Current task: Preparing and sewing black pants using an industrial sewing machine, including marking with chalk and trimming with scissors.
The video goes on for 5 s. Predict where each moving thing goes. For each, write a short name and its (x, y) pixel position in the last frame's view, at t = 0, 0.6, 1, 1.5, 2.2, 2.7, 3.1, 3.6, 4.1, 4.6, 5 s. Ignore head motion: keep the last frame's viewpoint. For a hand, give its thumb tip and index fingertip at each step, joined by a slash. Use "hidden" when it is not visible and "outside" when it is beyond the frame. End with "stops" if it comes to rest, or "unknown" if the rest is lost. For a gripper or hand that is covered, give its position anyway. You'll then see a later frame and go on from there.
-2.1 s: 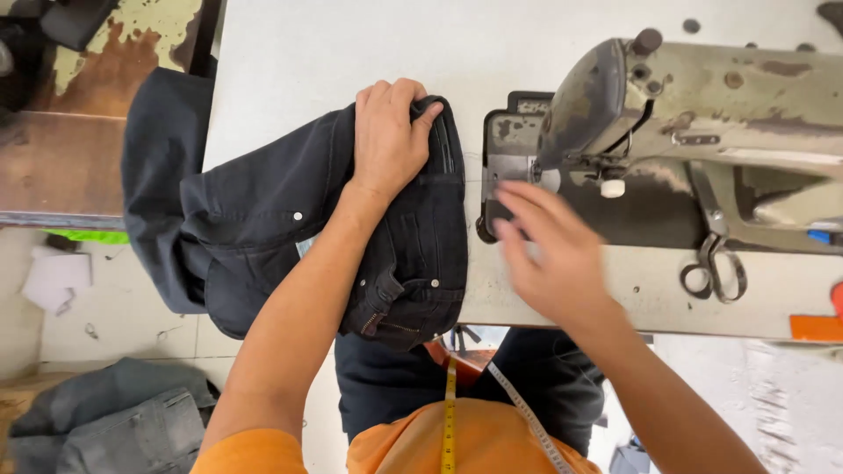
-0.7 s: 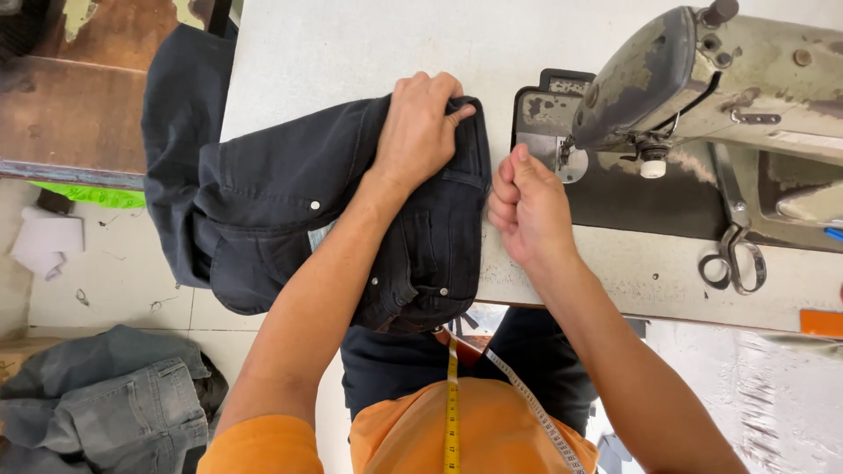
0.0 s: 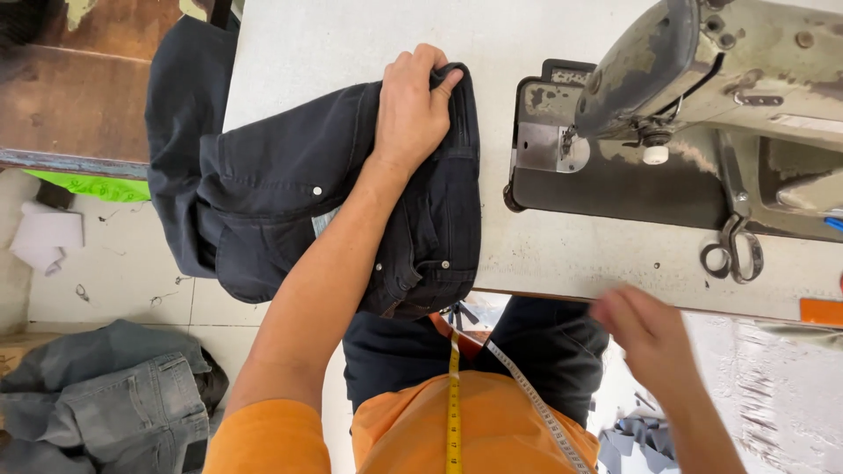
black pants: (323, 191) (336, 193) (338, 193) (413, 183) (418, 186) (419, 185) (429, 184) (425, 187) (434, 162) (439, 144) (442, 144)
left hand: (453, 72)/(442, 74) (491, 92)/(482, 91) (492, 94)/(482, 92) (567, 102)/(559, 94) (559, 183)/(563, 165) (560, 190)/(558, 179) (557, 185)/(561, 170) (549, 174)/(544, 166) (571, 192)/(566, 120) (578, 169)/(583, 92) (580, 168)/(580, 111)
right hand: (605, 299)/(602, 328) (525, 250)/(517, 236) (549, 280)/(562, 327) (529, 325)/(526, 351) (579, 154)/(584, 149) (575, 144)/(602, 161) (567, 208)/(577, 176) (562, 213)/(572, 179) (570, 198)/(573, 167) (579, 177)/(582, 146) (582, 179)/(590, 144)

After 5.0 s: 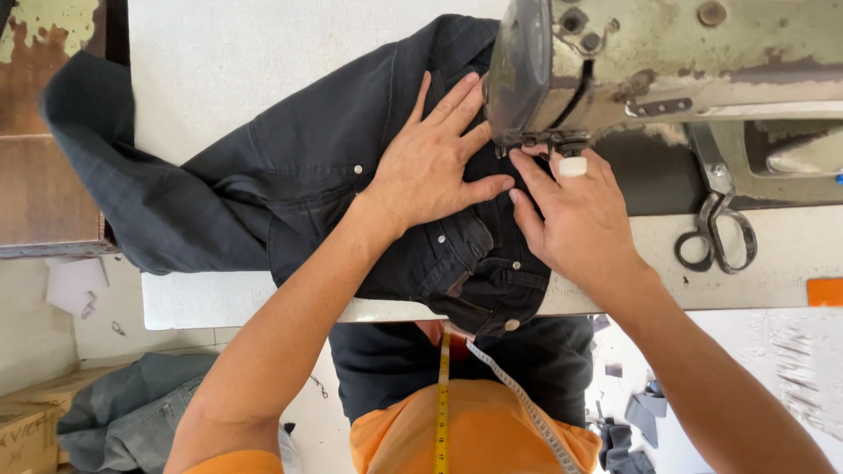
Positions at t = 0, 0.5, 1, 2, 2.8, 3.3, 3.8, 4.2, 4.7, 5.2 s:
black pants: (353, 182) (353, 181) (353, 181) (356, 182) (354, 188) (355, 186) (319, 154) (257, 202) (250, 210) (229, 212)
left hand: (512, 182)/(506, 112) (513, 179)/(511, 109) (512, 181)/(501, 112) (514, 180)/(502, 111) (513, 188)/(495, 120) (515, 181)/(500, 111) (471, 160)/(464, 74) (403, 218)/(384, 146) (395, 228)/(389, 187) (281, 192)/(305, 187)
right hand: (516, 194)/(519, 151) (802, 213)/(831, 186) (801, 216)/outside (806, 217)/(837, 177) outside unknown

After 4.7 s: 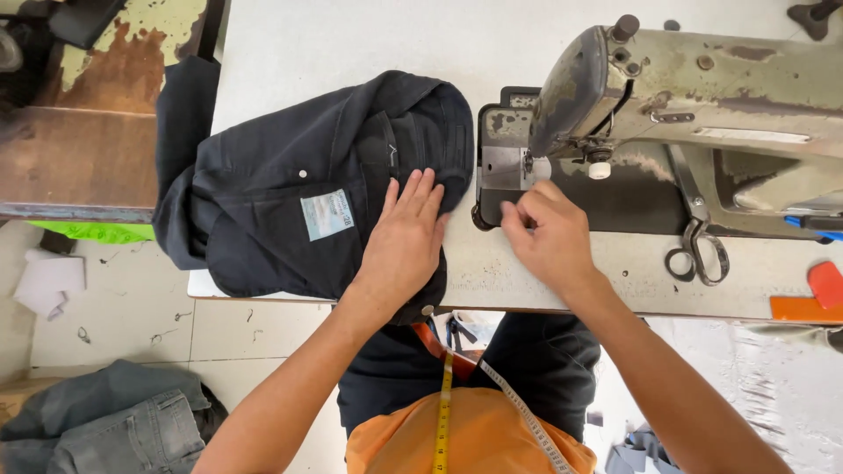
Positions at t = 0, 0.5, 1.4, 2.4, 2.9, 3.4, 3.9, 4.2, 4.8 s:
black pants: (320, 188) (296, 191) (301, 214) (305, 229) (306, 225) stops
left hand: (442, 218)/(440, 184) (347, 178)/(363, 180) (357, 216)/(379, 220) (428, 303)/(433, 289) (435, 303)/(433, 287) (428, 279)/(426, 263) (435, 282)/(427, 263) (465, 320)/(437, 257) (362, 236)/(384, 249)
right hand: (508, 204)/(521, 218) (482, 218)/(496, 248) (489, 191)/(478, 199) (445, 233)/(443, 246) (498, 207)/(498, 208) (454, 238)/(456, 249) (459, 243)/(462, 245) (457, 241)/(466, 244) (430, 272)/(417, 259)

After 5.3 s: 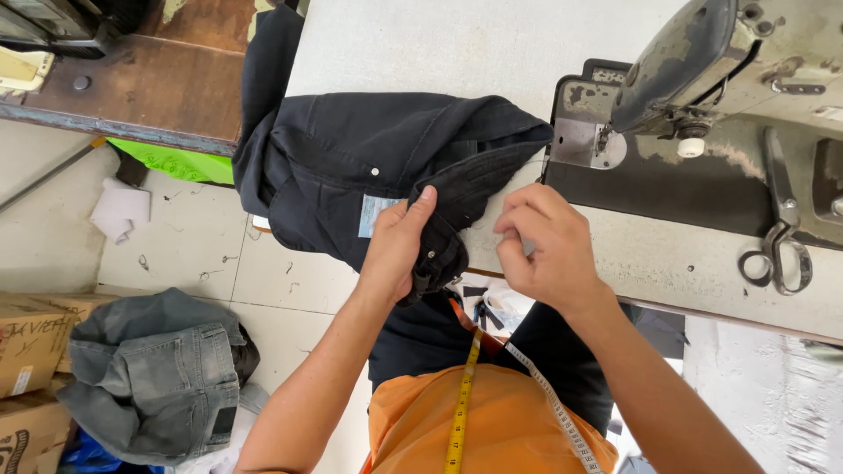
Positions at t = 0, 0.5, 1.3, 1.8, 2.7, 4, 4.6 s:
black pants: (377, 176) (377, 178) (377, 179) (371, 185) (382, 191) (408, 91) (451, 92)
left hand: (432, 187)/(451, 205) (427, 190)/(446, 203) (428, 187)/(448, 195) (485, 305)/(479, 282) (450, 128)/(451, 101) (292, 202)/(272, 151) unknown
right hand: (509, 225)/(495, 232) (504, 212)/(504, 228) (481, 210)/(487, 219) (532, 189)/(522, 203) (387, 295)/(402, 309) (521, 229)/(510, 185) (509, 242)/(508, 225)

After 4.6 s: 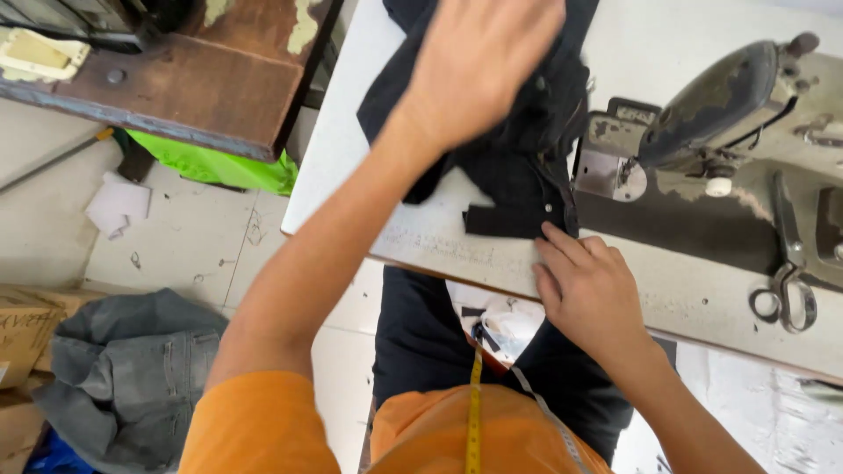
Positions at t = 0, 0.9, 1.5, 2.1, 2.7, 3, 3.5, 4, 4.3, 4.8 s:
black pants: (494, 118) (471, 115) (491, 148) (495, 143) (492, 157) (493, 156) (497, 153) (497, 143) (500, 149) (513, 149)
right hand: (535, 263)/(535, 247) (536, 188)/(531, 166) (517, 247)/(513, 235) (499, 269)/(498, 235) (511, 261)/(502, 249) (503, 263)/(513, 225) (497, 303)/(511, 242) (500, 196)/(496, 166) (536, 274)/(530, 233) (781, 333)/(810, 324)

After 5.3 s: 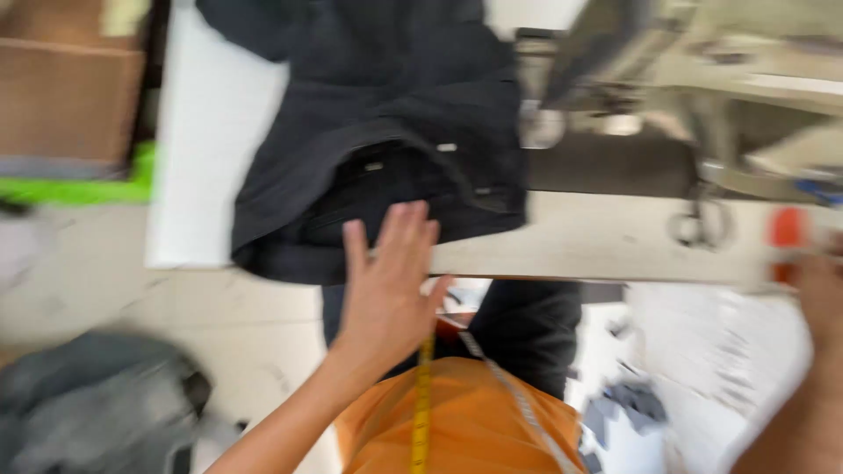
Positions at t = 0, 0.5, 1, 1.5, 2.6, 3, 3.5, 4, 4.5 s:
black pants: (385, 125) (385, 125) (363, 130) (358, 129) (360, 135) (357, 127) (369, 135) (366, 127) (371, 127)
red tailor's chalk: (788, 226) (789, 224) (478, 177) (448, 206) (399, 192) (477, 226) (464, 243) (481, 240) (439, 247)
left hand: (444, 284)/(431, 227) (456, 278)/(445, 227) (479, 258)/(458, 204) (414, 276)/(390, 226) (400, 270)/(389, 229) (335, 274)/(346, 244) (357, 279)/(356, 265) (375, 253)/(370, 251) (375, 243)/(380, 239)
right hand: (807, 263)/(823, 247) (765, 228)/(785, 234) (479, 176)/(473, 180) (440, 203)/(446, 214) (400, 194)/(407, 220) (476, 217)/(466, 203) (439, 246)/(426, 247) (453, 252)/(443, 252) (422, 255)/(384, 219)

